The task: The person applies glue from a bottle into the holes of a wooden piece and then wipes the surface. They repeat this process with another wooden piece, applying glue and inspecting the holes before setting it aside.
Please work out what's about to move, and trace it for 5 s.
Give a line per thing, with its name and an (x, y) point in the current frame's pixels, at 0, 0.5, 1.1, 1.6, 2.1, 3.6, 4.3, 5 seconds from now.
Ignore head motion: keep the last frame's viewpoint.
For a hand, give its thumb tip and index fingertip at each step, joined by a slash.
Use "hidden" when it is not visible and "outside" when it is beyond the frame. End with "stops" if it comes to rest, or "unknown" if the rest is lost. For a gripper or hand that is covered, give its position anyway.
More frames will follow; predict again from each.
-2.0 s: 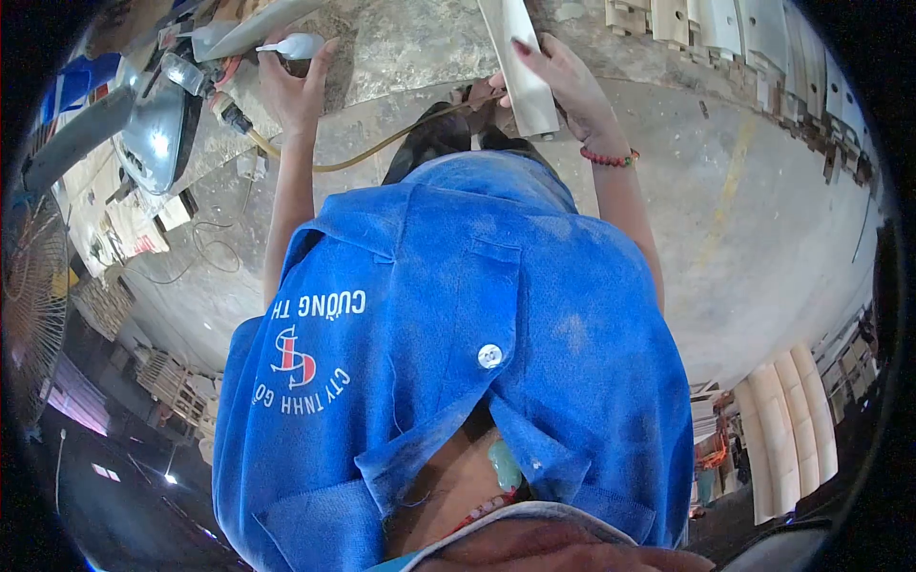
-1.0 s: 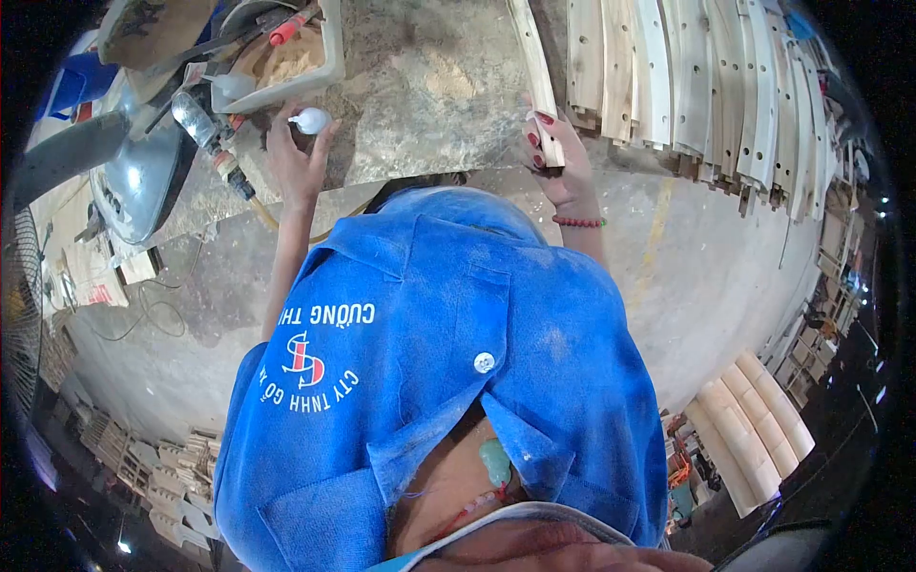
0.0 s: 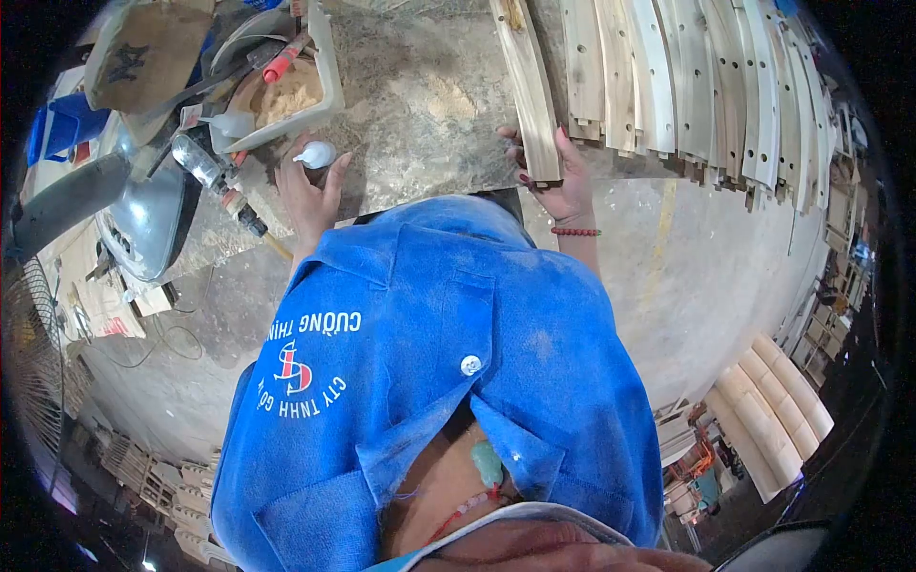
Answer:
curved wooden slat: (527, 74) (524, 75) (524, 90) (529, 111) (522, 116) (532, 115) (516, 113) (494, 123)
right hand: (564, 126)/(521, 116) (544, 131)/(519, 126) (565, 125)/(514, 124) (587, 126)/(516, 119) (545, 135)/(512, 111) (564, 132)/(529, 109) (538, 141)/(514, 105) (526, 127)/(489, 123)

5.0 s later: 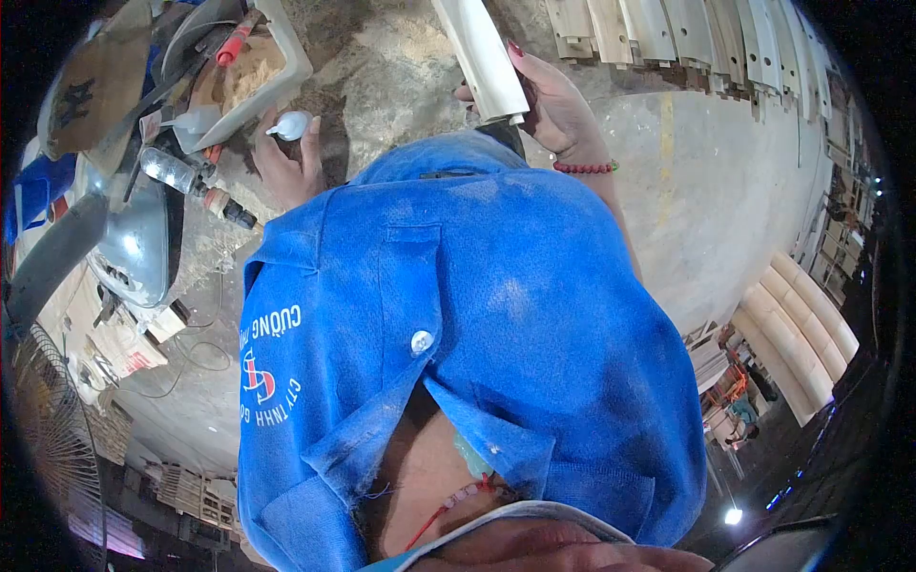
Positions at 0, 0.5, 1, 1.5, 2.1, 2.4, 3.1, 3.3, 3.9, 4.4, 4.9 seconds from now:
curved wooden slat: (477, 46) (470, 21) outside outside hidden outside stops
curved wooden slat: (568, 19) (568, 19) (568, 19) (568, 19) (568, 19) (568, 19) (568, 19) outside outside outside outside
right hand: (512, 49)/(470, 53) (509, 45)/(476, 53) (510, 63)/(487, 69) outside unknown

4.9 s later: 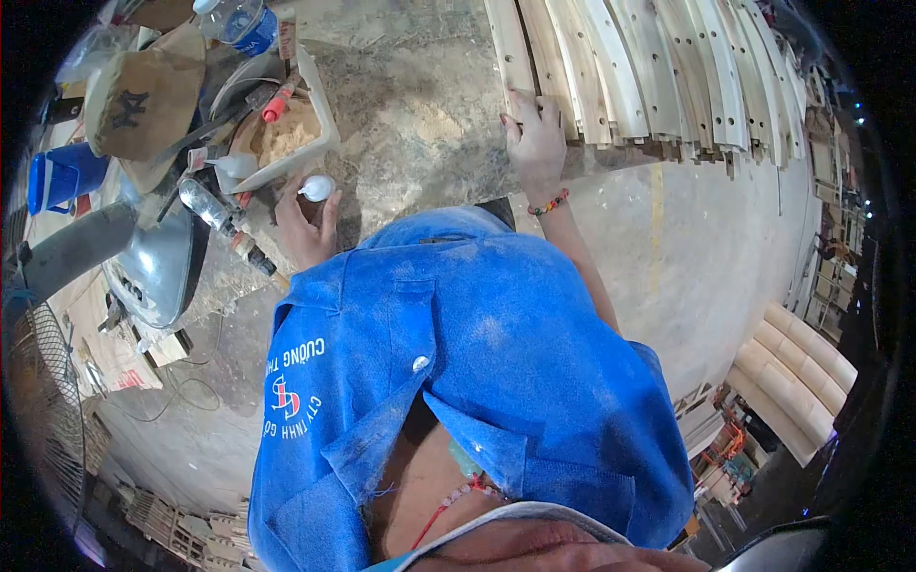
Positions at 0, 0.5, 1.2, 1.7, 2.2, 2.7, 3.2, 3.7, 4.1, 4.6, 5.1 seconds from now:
curved wooden slat: (511, 46) (517, 60) (519, 110) (510, 95) (603, 54) (650, 126) (534, 142) (499, 121) (472, 120) stops
left hand: (336, 195)/(299, 176) (324, 235)/(295, 233) (407, 198)/(400, 193) (431, 173)/(426, 158) (491, 133)/(490, 114) (467, 165)/(478, 149) (427, 151)/(431, 116) (457, 151)/(443, 103) (426, 139)/(420, 104) (425, 111)/(423, 109) (440, 117)/(446, 103)
right hand: (506, 120)/(513, 91) (513, 119)/(522, 93) (520, 143)/(502, 128) (510, 146)/(500, 127) (518, 152)/(522, 128) (539, 150)/(545, 118) (536, 200)/(557, 166) (500, 158)/(526, 127) (480, 157)/(504, 125) (481, 157)/(500, 123) (483, 159)/(497, 123)

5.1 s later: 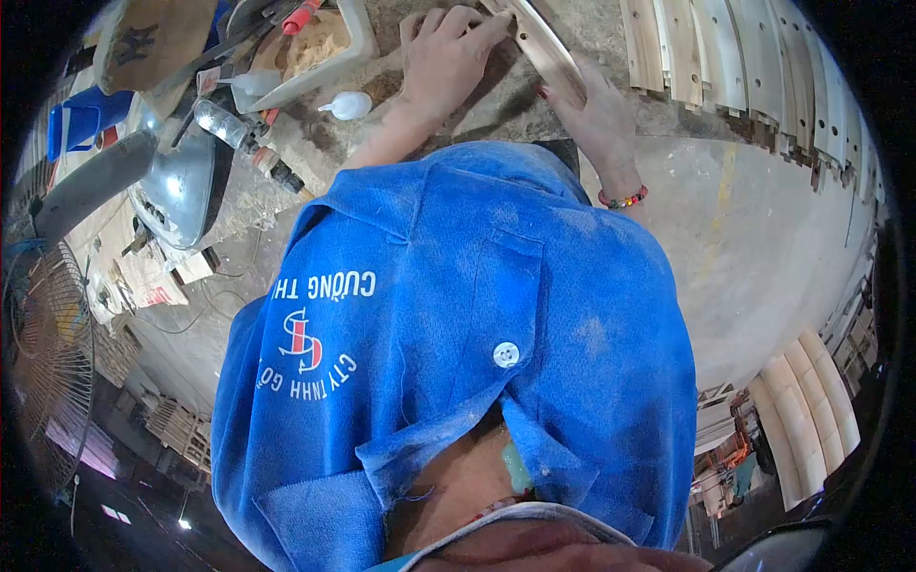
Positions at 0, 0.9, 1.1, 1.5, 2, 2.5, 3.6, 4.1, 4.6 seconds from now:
left hand: (502, 35)/(511, 20) (460, 50)/(500, 16) (467, 47)/(511, 14) (465, 47)/(516, 10) (465, 41)/(512, 7) (465, 51)/(516, 10) (457, 52)/(512, 9) (456, 51)/(502, 2) (474, 53)/(515, 23)

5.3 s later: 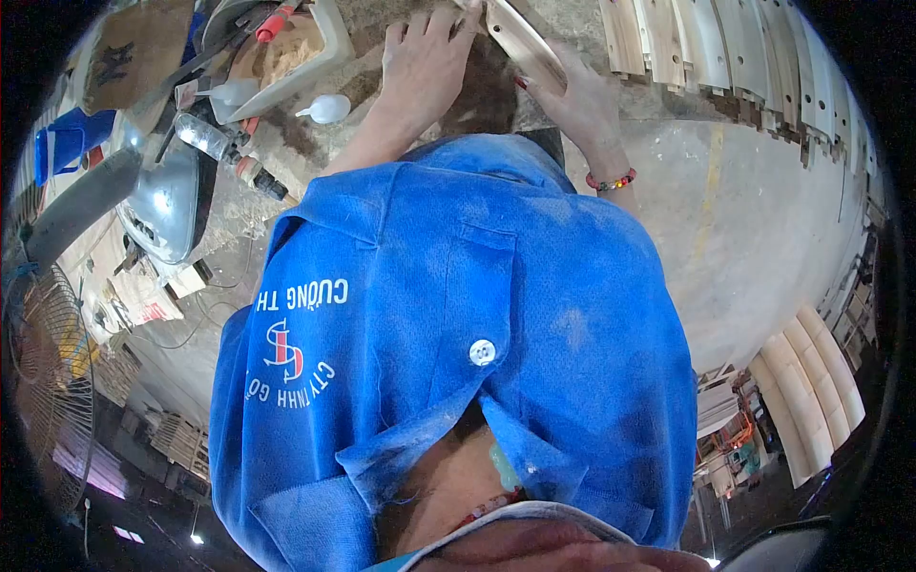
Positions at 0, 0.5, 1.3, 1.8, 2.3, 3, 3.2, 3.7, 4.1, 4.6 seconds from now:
small white glue bottle: (328, 109) (328, 109) (328, 109) (328, 109) (328, 109) (329, 107) (364, 99) (412, 19) (419, 11) (423, 10)
left hand: (449, 51)/outside (443, 48)/outside (442, 39)/outside (438, 46)/outside (461, 99)/(478, 68) (355, 114)/(323, 105) (384, 110)/(349, 88) (418, 19)/(384, 9) (435, 9)/(394, 6) (443, 11)/(397, 8)

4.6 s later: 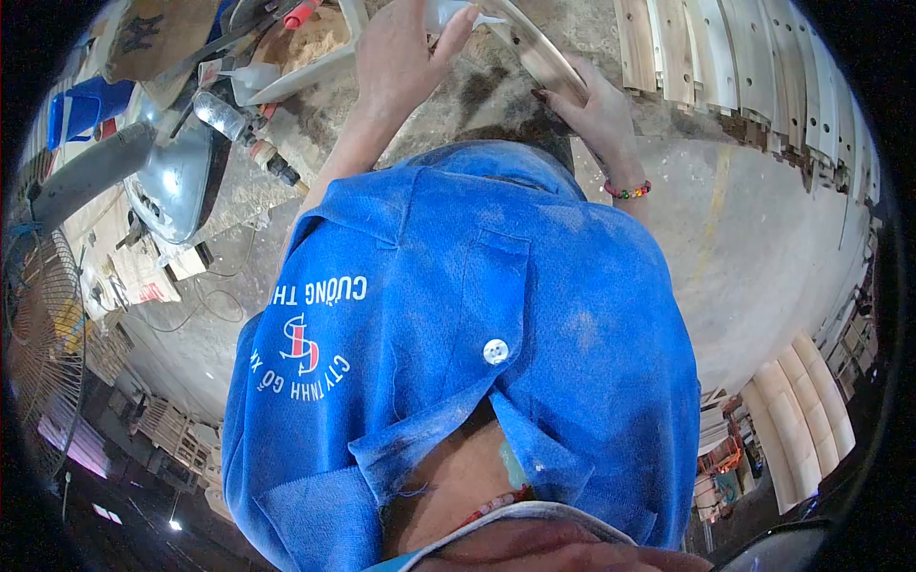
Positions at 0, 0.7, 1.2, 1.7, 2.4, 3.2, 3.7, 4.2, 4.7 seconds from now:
small white glue bottle: (449, 13) (450, 14) (428, 29) (390, 92) (374, 88) stops
curved wooden slat: (535, 47) (535, 47) (533, 45) (548, 14) (573, 79) (570, 66) (566, 38) (586, 52) (604, 73)
left hand: (469, 15)/(424, 8) (470, 15)/(427, 8) (431, 32)/(408, 9) (398, 111)/(385, 78) (389, 94)/(365, 74) stops
right hand: (545, 95)/(561, 56) (543, 94)/(558, 56) (541, 95)/(561, 58) (544, 54)/(577, 36) (655, 162)/(637, 154) (619, 140)/(616, 149) (582, 122)/(610, 115) (627, 107)/(597, 113) (645, 108)/(587, 105)

